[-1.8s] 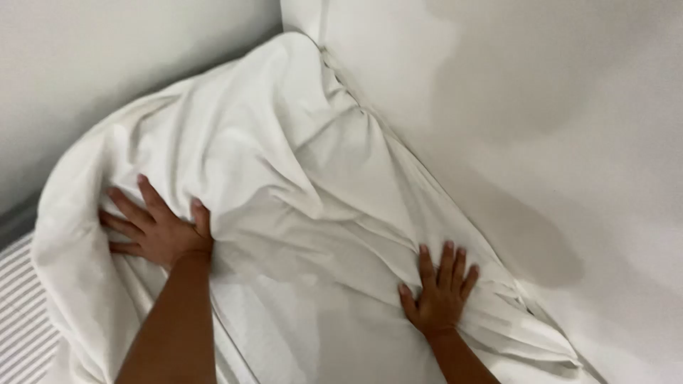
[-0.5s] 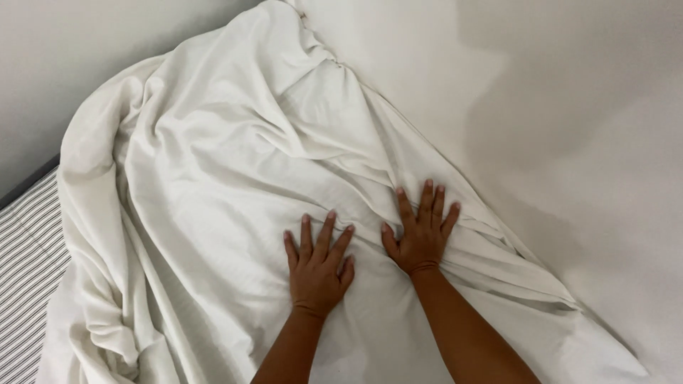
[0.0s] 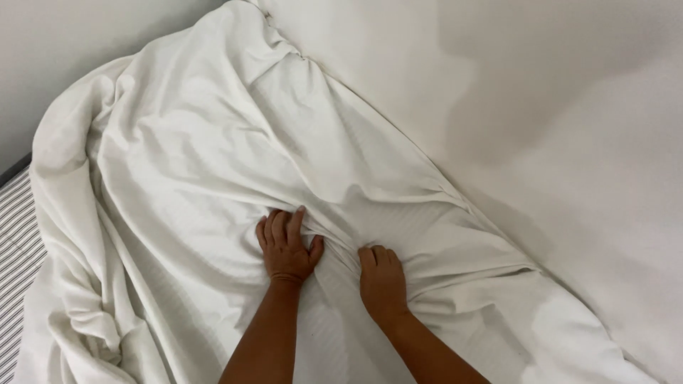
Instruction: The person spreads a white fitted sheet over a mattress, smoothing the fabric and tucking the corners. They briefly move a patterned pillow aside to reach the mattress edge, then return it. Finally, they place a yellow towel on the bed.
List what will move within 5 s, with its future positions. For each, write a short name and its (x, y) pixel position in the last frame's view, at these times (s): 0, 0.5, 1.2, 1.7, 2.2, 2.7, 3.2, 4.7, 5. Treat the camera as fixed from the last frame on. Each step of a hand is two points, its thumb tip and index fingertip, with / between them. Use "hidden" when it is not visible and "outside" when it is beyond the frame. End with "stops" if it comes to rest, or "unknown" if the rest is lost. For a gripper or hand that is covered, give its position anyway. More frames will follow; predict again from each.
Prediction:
white fitted sheet: (272, 219) (279, 217) (262, 199) (257, 181) (255, 180) (268, 191) (269, 202) (314, 274) (318, 278)
left hand: (318, 234)/(301, 209) (314, 243)/(304, 228) (312, 238)/(299, 206) (316, 236)/(304, 205) (314, 238)/(304, 204) (315, 234)/(304, 203) (313, 241)/(303, 206) (369, 367)/(343, 336) (367, 372)/(344, 341)
right hand: (365, 260)/(362, 248) (381, 230)/(388, 218) (366, 157)/(378, 127) (350, 145)/(366, 134) (346, 127)/(377, 125) (420, 187)/(443, 173) (400, 203)/(430, 171) (453, 318)/(468, 284) (452, 321)/(467, 287)

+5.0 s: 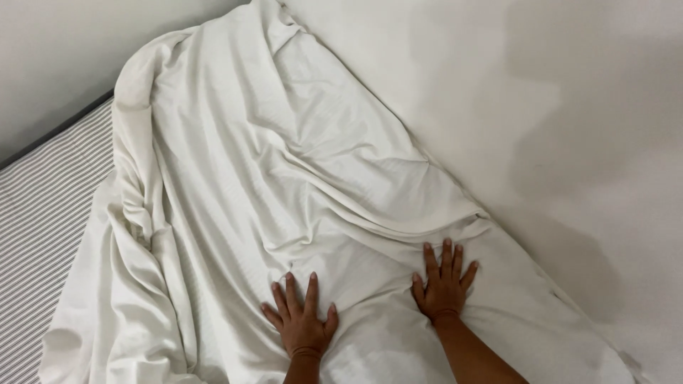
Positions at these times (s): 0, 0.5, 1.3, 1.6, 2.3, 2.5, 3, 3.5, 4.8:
white fitted sheet: (299, 224) (303, 227) (326, 246) (335, 255) outside outside outside outside outside
left hand: (332, 304)/(313, 275) (338, 299)/(316, 267) (332, 283)/(314, 254) (324, 277)/(312, 251) outside outside outside outside outside
right hand: (416, 276)/(429, 245) (428, 267)/(442, 238) outside/(432, 368) outside/(430, 362) outside outside outside outside outside

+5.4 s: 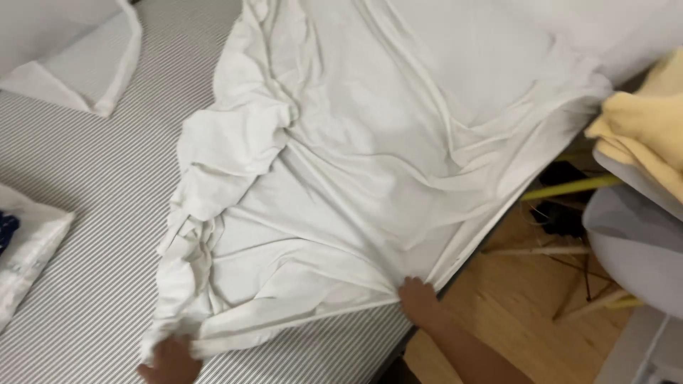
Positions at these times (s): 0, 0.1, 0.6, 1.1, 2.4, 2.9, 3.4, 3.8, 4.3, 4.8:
white fitted sheet: (357, 160) (365, 158) (389, 153) (395, 135) (424, 152) (413, 125) (469, 122) (432, 133) (382, 148) (360, 153)
left hand: (204, 345)/(194, 321) (249, 334)/(249, 306) (445, 287)/(447, 253) (442, 290)/(448, 284) unknown
right hand: (407, 300)/(404, 291) (408, 321)/(402, 311) (420, 320)/(414, 305) (484, 223)/(492, 208) (460, 271)/(462, 264) (447, 261)/(444, 255) (515, 274)/(503, 268) (545, 190)/(542, 183) (500, 162)/(502, 165) (464, 179)/(455, 180)

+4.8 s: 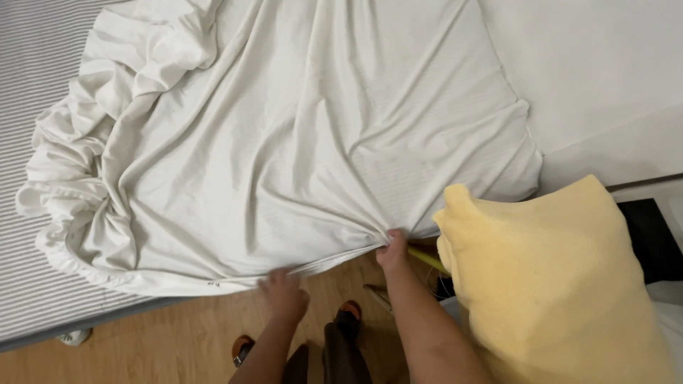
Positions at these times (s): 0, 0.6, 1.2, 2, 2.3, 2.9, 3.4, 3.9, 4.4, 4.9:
white fitted sheet: (288, 144) (280, 139) (271, 135) (262, 143) (282, 143) (322, 142) (300, 147) (210, 132) (160, 130) (149, 122)
left hand: (301, 295)/(298, 279) (277, 286)/(276, 275) (209, 321)/(191, 304) (157, 295)/(171, 292) (132, 244)/(135, 234) (151, 252)/(150, 240) (68, 266)/(61, 271) (45, 249)/(29, 250) (32, 237)/(38, 233) outside
right hand: (393, 231)/(390, 225) (363, 241)/(369, 237) (235, 277)/(234, 268) (131, 273)/(128, 265) (152, 279)/(154, 266) (173, 310)/(158, 270) (187, 297)/(176, 279) (82, 176)/(85, 175) (20, 226)/(35, 213) (27, 220)/(38, 218)

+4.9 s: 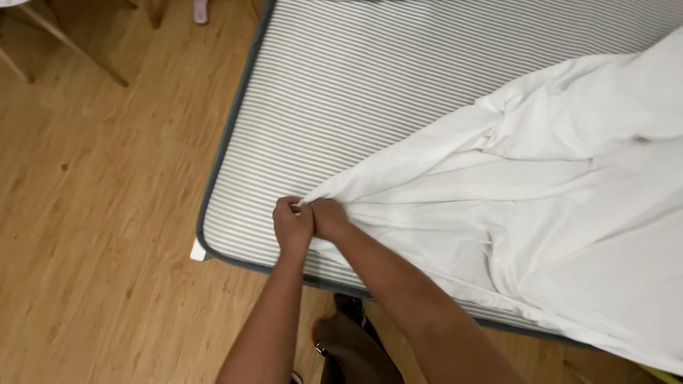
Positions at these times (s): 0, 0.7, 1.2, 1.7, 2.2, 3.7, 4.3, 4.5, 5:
white fitted sheet: (539, 203) (526, 216) (548, 201) (544, 189) (522, 186) (509, 178) (561, 181) (575, 186) (571, 215)
left hand: (300, 205)/(293, 202) (267, 187)/(273, 192) (336, 209)/(329, 211) (348, 196)/(344, 205) (351, 183)/(348, 191) (323, 216)/(329, 220) (354, 219)/(357, 220) (358, 233)/(358, 229) (296, 199)/(303, 188)
right hand: (309, 220)/(310, 217) (290, 242)/(302, 235) (385, 295)/(393, 281) (384, 311)/(385, 288) (358, 296)/(370, 266) (454, 291)/(458, 278) (440, 299)/(445, 304) (413, 262)/(424, 251) (372, 221)/(397, 196)

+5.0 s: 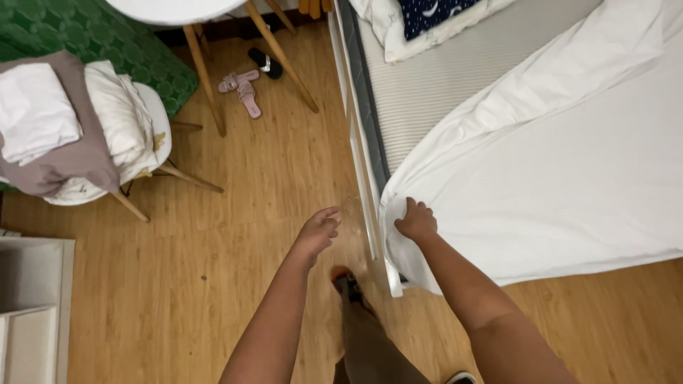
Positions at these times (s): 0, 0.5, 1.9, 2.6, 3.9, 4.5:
white fitted sheet: (550, 176) (535, 156) stops
stack of navy moon-print and white pillows: (427, 21) (427, 21) outside outside outside outside
left hand: (338, 219)/(337, 210) (328, 134)/(327, 131) outside/(323, 17) outside outside outside/(175, 21)
right hand: (397, 223)/(410, 197) (389, 134)/(400, 127) (402, 38)/(402, 72) (350, 22)/(359, 45) outside outside

